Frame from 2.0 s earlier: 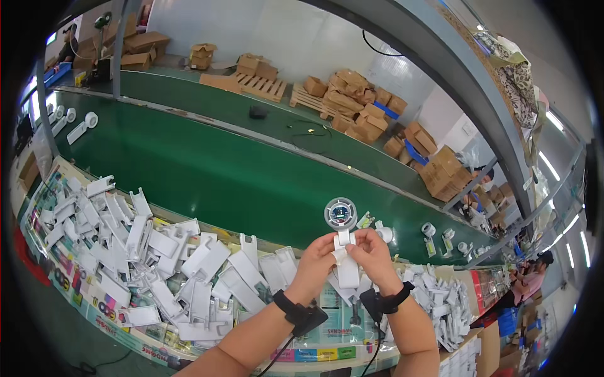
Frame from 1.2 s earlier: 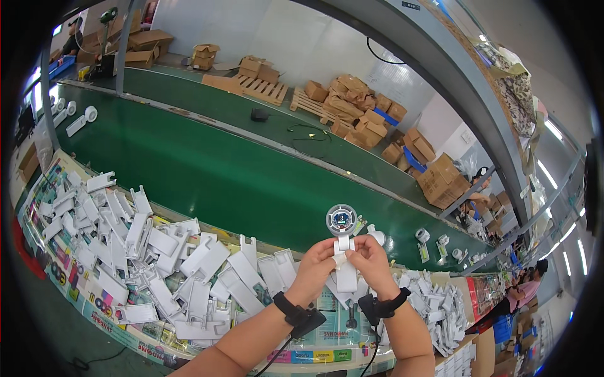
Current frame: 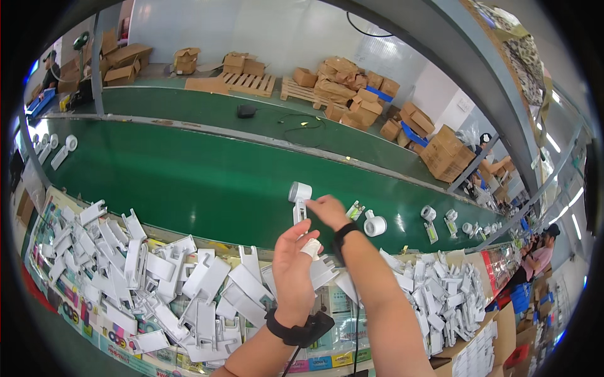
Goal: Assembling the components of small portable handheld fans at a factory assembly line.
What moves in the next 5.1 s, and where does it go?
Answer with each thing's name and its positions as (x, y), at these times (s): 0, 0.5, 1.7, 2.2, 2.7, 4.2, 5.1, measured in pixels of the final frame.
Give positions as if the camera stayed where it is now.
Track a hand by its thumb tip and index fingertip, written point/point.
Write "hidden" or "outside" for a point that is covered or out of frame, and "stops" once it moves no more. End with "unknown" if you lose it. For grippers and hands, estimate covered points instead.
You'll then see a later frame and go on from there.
white handheld fan: (300, 204) (224, 204) stops
white handheld fan: (367, 220) (372, 226) (443, 359) (439, 353) (433, 341) (354, 316) (282, 375)
left hand: (310, 245)/(304, 224) (324, 246)/(330, 235) (395, 314)/(402, 310) (395, 320)/(396, 312) (383, 323)/(385, 308) (378, 244)/(379, 243) (354, 252)/(348, 233)
right hand: (311, 207)/(321, 204) (392, 226)/(395, 203) (443, 299)/(439, 294) (441, 299)/(437, 293) (428, 325)/(423, 289) (391, 285)/(414, 245) (381, 261)/(385, 236)

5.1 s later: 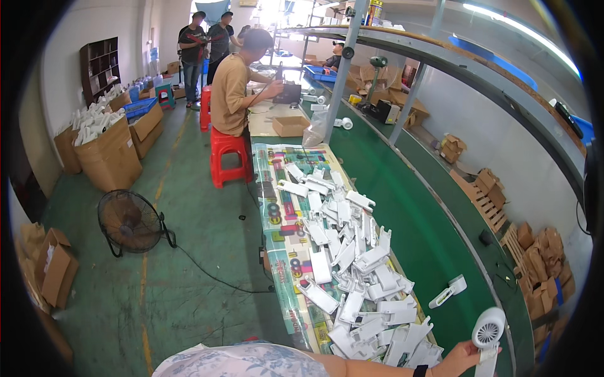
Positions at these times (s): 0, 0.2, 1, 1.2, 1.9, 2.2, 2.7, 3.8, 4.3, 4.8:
white handheld fan: hidden hidden hidden hidden (506, 367) (504, 372) hidden hidden hidden (490, 376)
left hand: (491, 356)/(496, 347) (492, 354)/(498, 346) (462, 361)/(466, 354) (468, 368)/(475, 359) (466, 366)/(469, 371) (470, 373)/outside outside outside outside (478, 372)/(481, 373)
right hand: outside/(495, 372) outside (466, 360)/(477, 352) (465, 345)/(475, 342) outside outside outside unknown

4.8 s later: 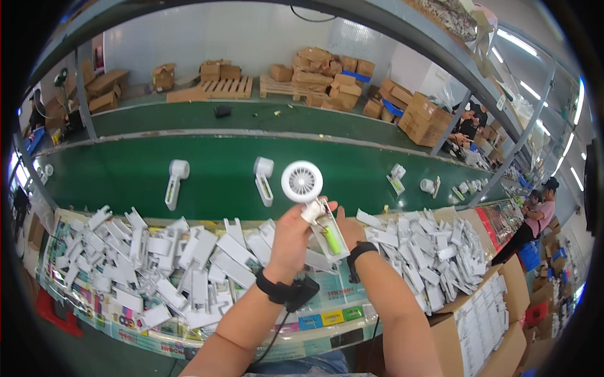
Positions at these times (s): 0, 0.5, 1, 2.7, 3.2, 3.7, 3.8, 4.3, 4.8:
white handheld fan: (315, 209) (309, 202) (293, 208) (283, 180) stops
white handheld fan: (396, 178) (396, 178) (396, 178) (390, 185) (320, 199) (366, 258) (371, 262) (381, 261) (385, 265)
white plastic handle cover: (340, 223) (351, 209) (324, 220) hidden hidden hidden hidden hidden hidden
left hand: (313, 207)/(323, 199) (308, 206)/(312, 194) (306, 210)/(303, 196) (299, 219)/(301, 207) (296, 203)/(314, 202) (344, 232)/(361, 232) (351, 239)/(370, 240) (365, 265)/(369, 267) (367, 278)/(365, 267)
right hand: (324, 225)/(344, 207) (349, 217)/(356, 189) (337, 231)/(346, 208) (386, 197)/(385, 197) (353, 214)/(350, 207) (370, 270)/(369, 225) (372, 273)/(376, 229) (408, 249)/(402, 240) (414, 262)/(399, 243)

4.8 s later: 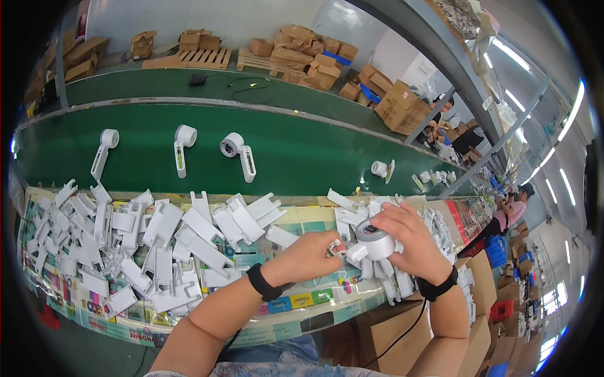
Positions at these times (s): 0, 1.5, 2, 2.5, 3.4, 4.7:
white handheld fan: (357, 247) (274, 176) (286, 183) (268, 178) (267, 185) (262, 199)
white plastic handle cover: hidden (347, 210) (312, 204) (292, 206) (291, 196) (304, 220)
left hand: (339, 260)/(337, 249) (275, 178)/(283, 170) (282, 183)/(291, 173) (280, 186)/(278, 169) (285, 192)/(282, 173) (290, 198)/(290, 184)
right hand: (389, 246)/(375, 226) (353, 207)/(350, 203) (322, 217)/(323, 190) (304, 210)/(305, 195) (302, 212)/(306, 184) (316, 227)/(317, 230)

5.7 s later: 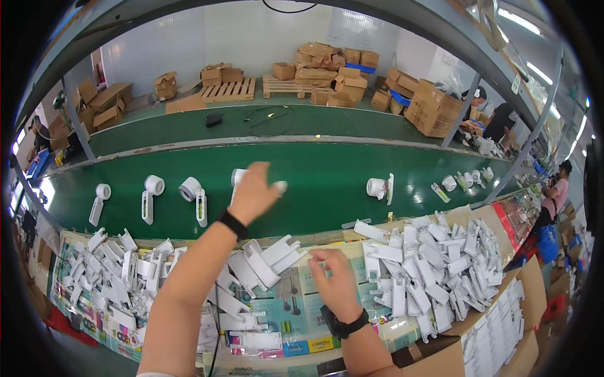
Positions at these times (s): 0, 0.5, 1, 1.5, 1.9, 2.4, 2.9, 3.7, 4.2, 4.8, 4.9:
white handheld fan: (238, 182) (170, 200) stops
white handheld fan: (381, 188) (381, 188) (385, 185) (312, 234) (320, 236) (294, 263) (293, 258) (330, 265) (317, 259) (233, 217) (221, 215)
left hand: (281, 190)/(270, 170) (360, 329)/(379, 312) (359, 288)/(372, 279) (304, 227)/(312, 211) (320, 223)/(320, 214) (300, 226)/(302, 217) (283, 240)/(294, 237) (315, 280)/(316, 265) (309, 275)/(308, 259) (242, 220)/(253, 210) (223, 213)/(238, 202)
right hand: (317, 262)/(319, 253) (389, 181)/(399, 168) (384, 179)/(394, 177) (311, 251)/(323, 221) (308, 260)/(326, 229) (274, 280)/(296, 239) (328, 265)/(332, 234) (349, 263)/(346, 240) (342, 272)/(314, 238) (304, 231)/(302, 227) (278, 255)/(282, 244)

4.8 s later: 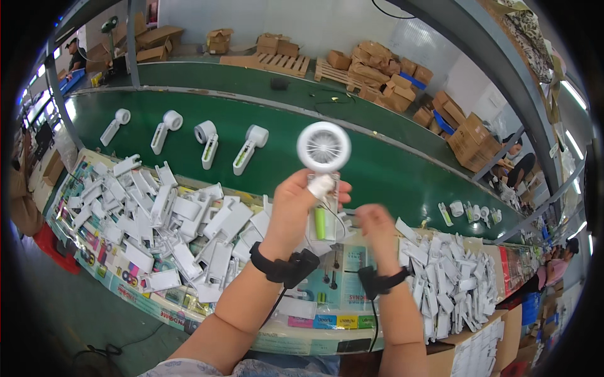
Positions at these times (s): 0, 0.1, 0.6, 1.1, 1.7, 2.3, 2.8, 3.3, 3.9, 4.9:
white handheld fan: (324, 181) (306, 177) (311, 173) (310, 176) (341, 200) (306, 192) (317, 193) (316, 193) (311, 189) (320, 197)
white plastic handle cover: hidden hidden (308, 235) (362, 220) (365, 219) (330, 209) (331, 205) (332, 206) (333, 206) (336, 221)
left hand: (333, 187)/(341, 180) (311, 175)/(323, 169) (312, 178)/(314, 166) (309, 179)/(313, 170) (340, 206)/(344, 190) (313, 193)/(311, 179) (311, 191)/(311, 177) (313, 193)/(314, 180) (304, 185)/(301, 171) (307, 198)/(312, 177)
right hand: (363, 213)/(359, 208) (325, 230)/(330, 221) (313, 245)/(319, 227) (354, 234)/(364, 209) (360, 232)/(374, 204) (346, 225)/(344, 220) (339, 234)/(361, 203) (344, 232)/(362, 206) (352, 229)/(374, 203) (353, 244)/(359, 245)

